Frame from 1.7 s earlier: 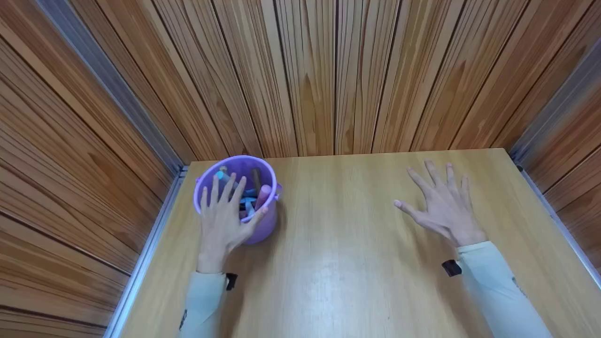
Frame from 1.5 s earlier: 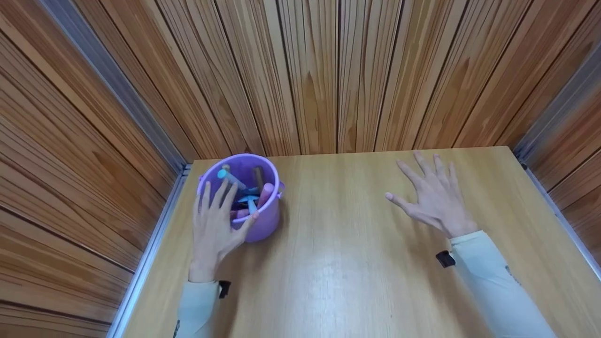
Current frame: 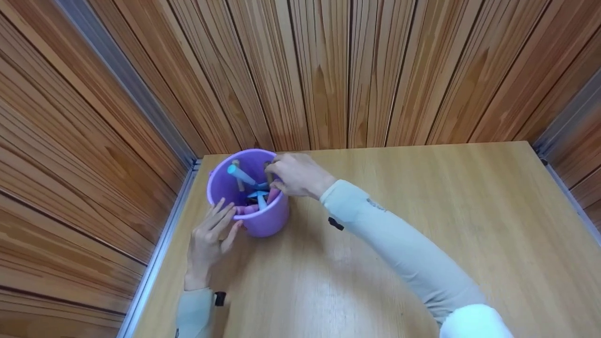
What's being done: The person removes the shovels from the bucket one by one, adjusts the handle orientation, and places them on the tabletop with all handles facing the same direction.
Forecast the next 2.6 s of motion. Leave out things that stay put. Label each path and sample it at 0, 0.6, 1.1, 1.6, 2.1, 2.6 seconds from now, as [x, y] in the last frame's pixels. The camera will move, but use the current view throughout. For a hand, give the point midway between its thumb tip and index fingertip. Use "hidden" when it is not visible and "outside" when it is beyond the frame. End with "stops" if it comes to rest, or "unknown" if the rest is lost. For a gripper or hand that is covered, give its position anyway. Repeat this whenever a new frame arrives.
purple shovel with pink handle: [272, 196] hidden hidden hidden hidden [282, 153]

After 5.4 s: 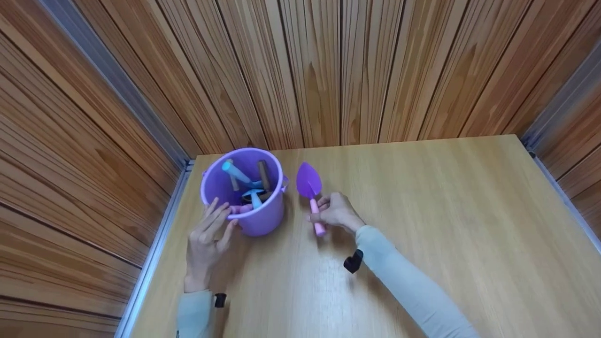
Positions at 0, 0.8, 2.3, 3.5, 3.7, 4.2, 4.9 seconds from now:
purple shovel with pink handle: [312, 196] [311, 209] [306, 223] stops
right hand: [317, 213] [310, 222] [311, 215] [265, 183] [262, 184] [264, 190] [263, 193]

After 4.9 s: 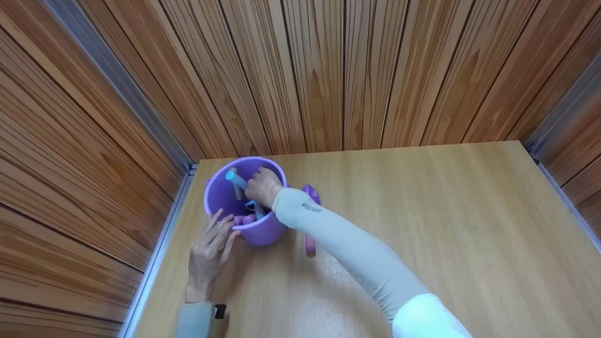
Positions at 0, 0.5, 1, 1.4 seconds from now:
green shovel with wooden handle: hidden hidden [269, 175] [268, 160]
right hand: [265, 198] [266, 205] [270, 198] [272, 182]

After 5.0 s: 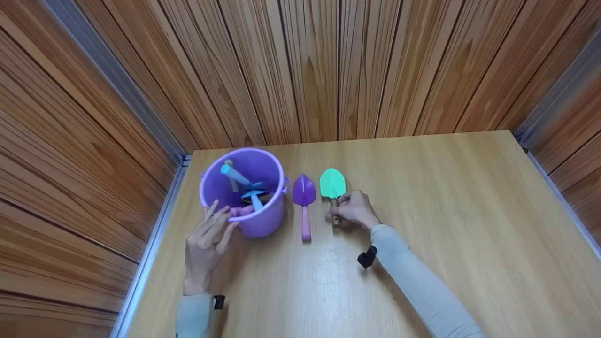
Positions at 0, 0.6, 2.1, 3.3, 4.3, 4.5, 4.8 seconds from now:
right hand: [337, 208] [336, 210] [322, 182] [254, 190] [253, 198] stops

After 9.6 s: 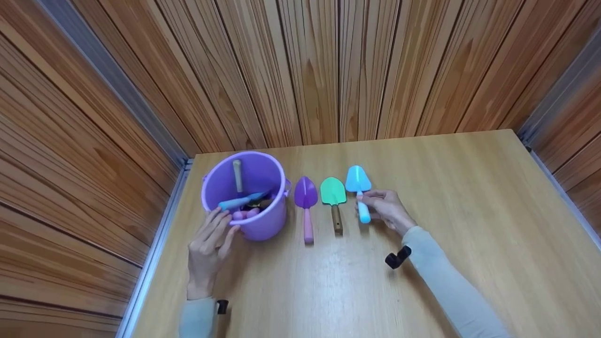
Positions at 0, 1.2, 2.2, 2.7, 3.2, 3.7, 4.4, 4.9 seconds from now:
right hand: [363, 196] [368, 207] [323, 180] [265, 186] [250, 208] [259, 200] [257, 199] [263, 186]

